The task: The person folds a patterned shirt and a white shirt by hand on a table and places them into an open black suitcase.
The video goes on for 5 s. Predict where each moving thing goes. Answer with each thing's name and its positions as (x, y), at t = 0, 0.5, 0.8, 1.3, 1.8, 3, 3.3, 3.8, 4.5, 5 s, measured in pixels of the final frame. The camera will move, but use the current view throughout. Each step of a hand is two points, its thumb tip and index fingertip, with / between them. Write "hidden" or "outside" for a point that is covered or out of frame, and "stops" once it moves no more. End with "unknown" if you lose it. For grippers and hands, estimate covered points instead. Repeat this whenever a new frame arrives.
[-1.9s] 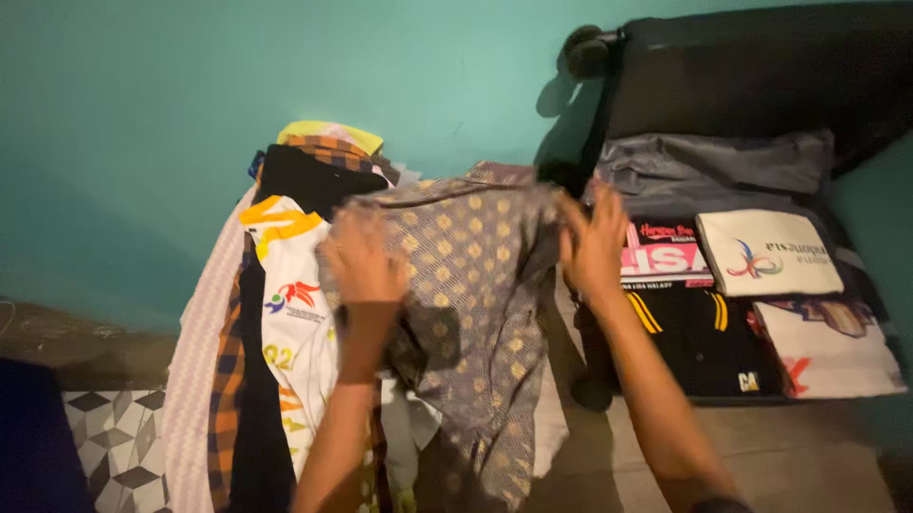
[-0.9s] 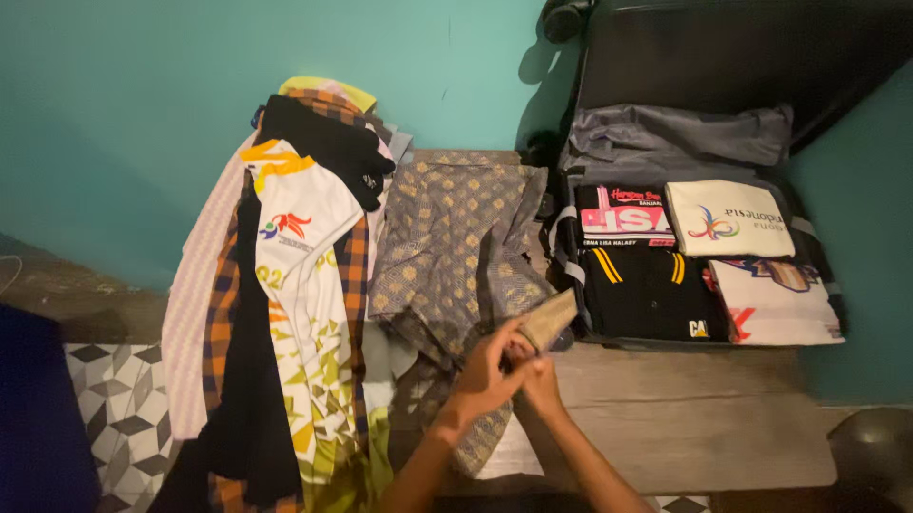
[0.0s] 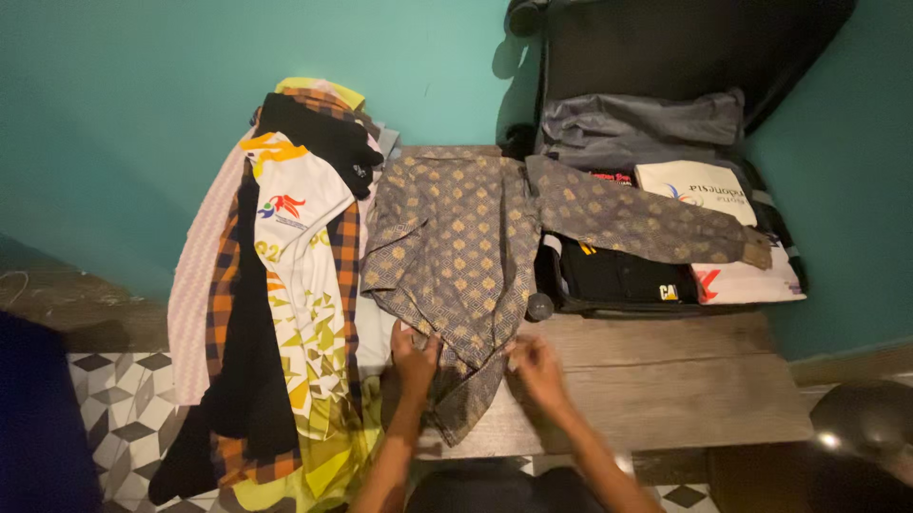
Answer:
gray and gold patterned shirt: (459, 264) (466, 285) (462, 292) (459, 309) (456, 314) (437, 279) (439, 284) (438, 288) (452, 300) (448, 287)
left hand: (434, 334)/(410, 325) (378, 390)/(377, 378) (409, 428)/(393, 415) (384, 405)/(373, 387) (392, 412)/(363, 393) (262, 175)/(250, 177) (238, 166)/(224, 166) (255, 200)/(204, 176) (434, 316)/(412, 285) (427, 263)/(415, 236)
right hand: (516, 348)/(518, 340) (558, 351)/(546, 335) (523, 381)/(549, 361) (565, 374)/(561, 357) (552, 376)/(561, 351) (470, 345)/(476, 311) (467, 342)/(480, 315) (477, 325)/(492, 297) (471, 314)/(487, 289) (459, 268)/(470, 245)

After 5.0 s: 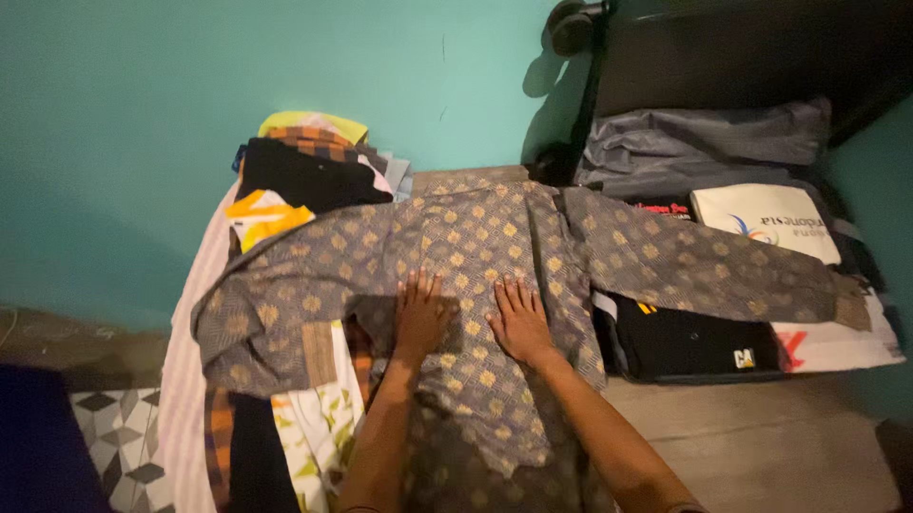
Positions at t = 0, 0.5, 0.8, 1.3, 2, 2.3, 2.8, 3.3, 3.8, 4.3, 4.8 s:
gray and gold patterned shirt: (478, 335) (474, 320) (474, 321) (482, 311) (480, 373) (478, 368) (461, 400) (467, 359) (447, 379) (456, 370) (455, 387)
left hand: (452, 305)/(436, 275) (450, 256)/(429, 224) (453, 254)/(427, 224) (482, 352)/(457, 319) (484, 501)/(447, 458) (482, 497)/(449, 453) (218, 379)/(190, 355) (229, 284)/(225, 277) (228, 257)/(229, 228) (239, 315)/(237, 305) (281, 285)/(275, 256)
right hand: (490, 313)/(500, 284) (488, 251)/(497, 225) (485, 254)/(497, 221) (486, 344)/(497, 306) (519, 499)/(520, 454) (522, 494)/(523, 450) (446, 477)/(445, 450) (306, 435)/(318, 392) (266, 334)/(271, 316) (262, 360)/(269, 349) (324, 388)/(374, 335)

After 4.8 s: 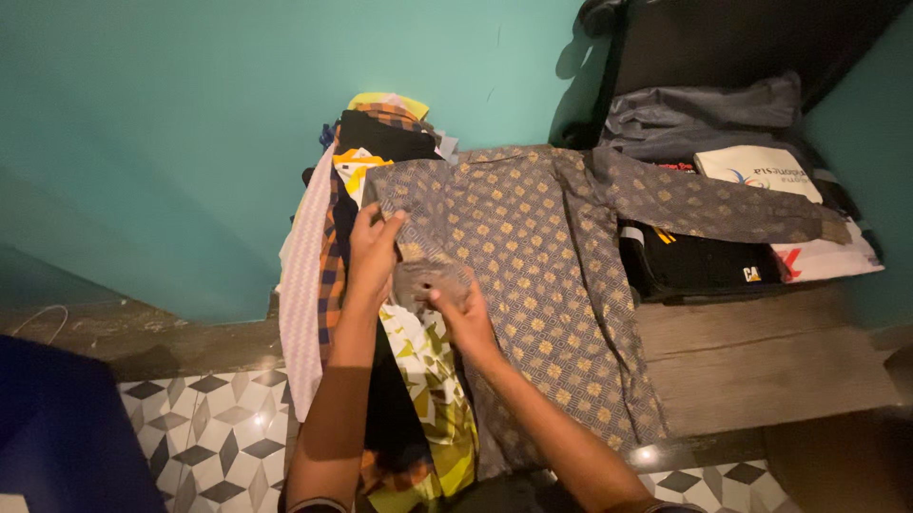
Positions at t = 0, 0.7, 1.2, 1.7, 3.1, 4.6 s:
gray and gold patterned shirt: (535, 292) (537, 299) (537, 296) (542, 294) (531, 269) (534, 289)
left hand: (400, 214)/(388, 198) (549, 226)/(534, 207) (548, 337)/(533, 311) (537, 349)/(518, 320) (500, 242)/(478, 218) (553, 373)/(520, 339)
right hand: (435, 293)/(461, 264) (560, 294)/(568, 290) (625, 347)/(620, 345) (646, 393)/(683, 356) (535, 286)/(534, 262) (573, 380)/(570, 345)

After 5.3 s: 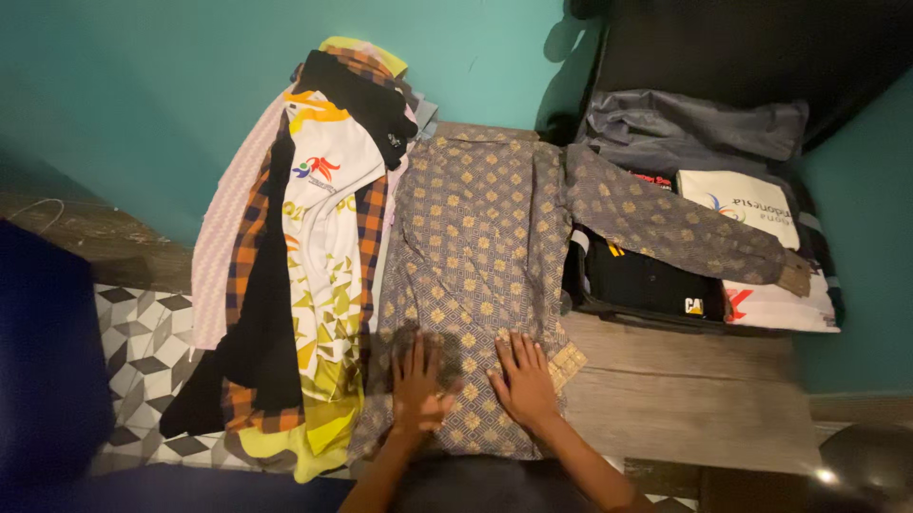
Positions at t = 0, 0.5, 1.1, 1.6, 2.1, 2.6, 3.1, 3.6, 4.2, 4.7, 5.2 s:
gray and gold patterned shirt: (474, 285) (479, 275) (472, 267) (472, 267) (461, 258) (459, 263) (486, 274) (470, 277) stops
left hand: (467, 380)/(437, 335) (444, 359)/(420, 320) (460, 361)/(443, 319) (548, 298)/(545, 266) (629, 263)/(619, 230) (616, 254)/(608, 224) (460, 245)/(458, 239) (405, 248)/(435, 260) (405, 291)/(405, 294) (409, 302)/(410, 297) (422, 319)/(391, 287)
right hand: (489, 372)/(497, 336) (486, 356)/(497, 319) (488, 346)/(503, 311) (553, 285)/(560, 270) (768, 257)/(807, 258) (751, 216)/(760, 206) (566, 177)/(584, 146) (450, 282)/(450, 257) (506, 343)/(515, 321) (549, 356)/(566, 345) (543, 362)/(569, 341)

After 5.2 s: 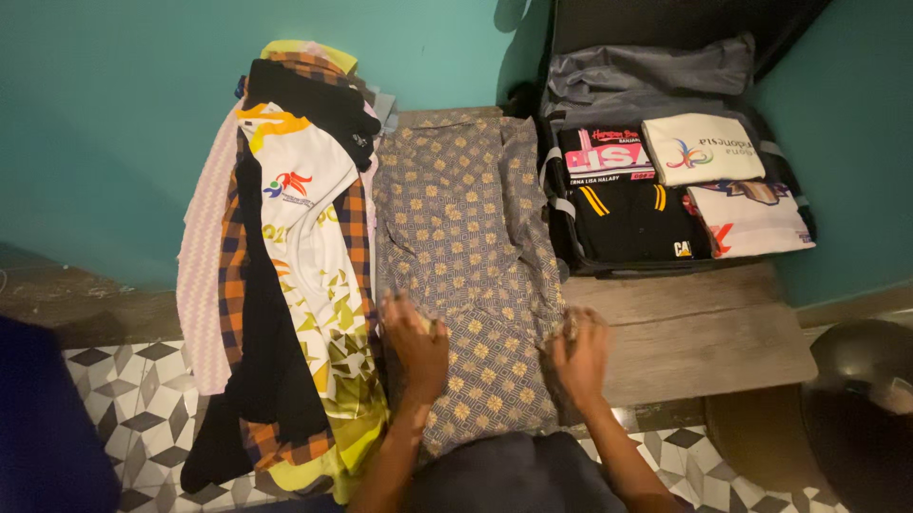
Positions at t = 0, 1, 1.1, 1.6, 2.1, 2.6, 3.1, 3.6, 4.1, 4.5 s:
gray and gold patterned shirt: (468, 271) (465, 251) (466, 249) (467, 250) (473, 249) (470, 255) (463, 262) stops
left hand: (435, 318)/(400, 293) (460, 276)/(438, 261) (464, 259)/(439, 238) (474, 262)/(445, 235) (473, 265)/(442, 237) (533, 257)/(507, 240) (553, 299)/(529, 269) (540, 297)/(529, 281) (496, 316)/(490, 309) (490, 309)/(477, 301)
right hand: (557, 334)/(578, 309) (488, 220)/(496, 202) (492, 220)/(497, 199) (502, 179)/(508, 149) (504, 183)/(515, 150) (519, 166)/(521, 153) (518, 147)/(520, 143) (508, 138)/(510, 129) (458, 149)/(456, 132) (445, 163)/(446, 147)

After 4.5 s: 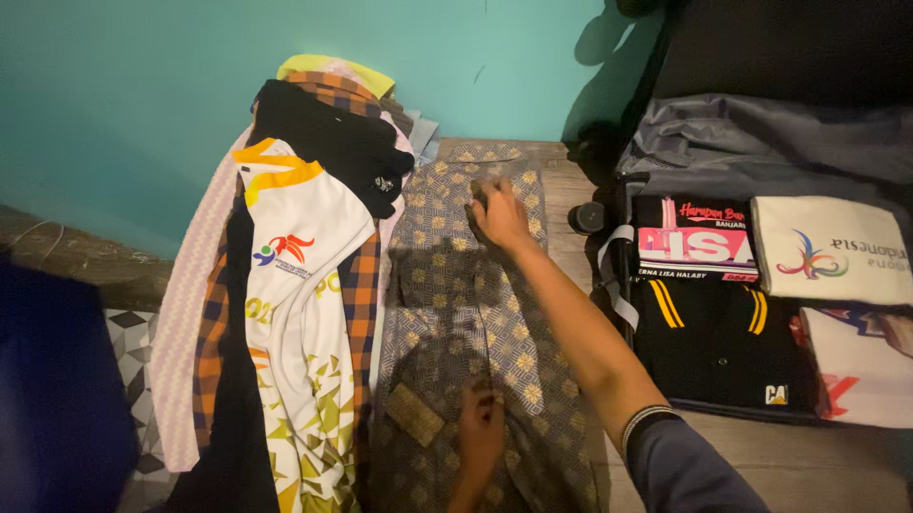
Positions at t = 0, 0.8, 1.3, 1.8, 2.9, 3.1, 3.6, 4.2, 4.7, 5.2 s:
gray and gold patterned shirt: (474, 328) (468, 309) (459, 307) (459, 307) (459, 320) (454, 318) (467, 331) (471, 346) (463, 358) (465, 359)
left hand: (498, 398)/(485, 380) (544, 396)/(521, 325) (529, 357)/(531, 302) (521, 349)/(547, 297) (526, 409)/(531, 346) (522, 414)/(522, 362) (524, 417)/(525, 365) (515, 472)/(480, 424) (512, 508)/(490, 469) (508, 490)/(480, 448)
right hand: (478, 203)/(482, 182) (471, 208)/(483, 174) (479, 214)/(483, 179) (480, 221)/(473, 188) (485, 276)/(487, 245) (493, 318)/(494, 285) (517, 419)/(530, 377) (563, 512)/(572, 484) outside/(572, 501) outside/(574, 511)

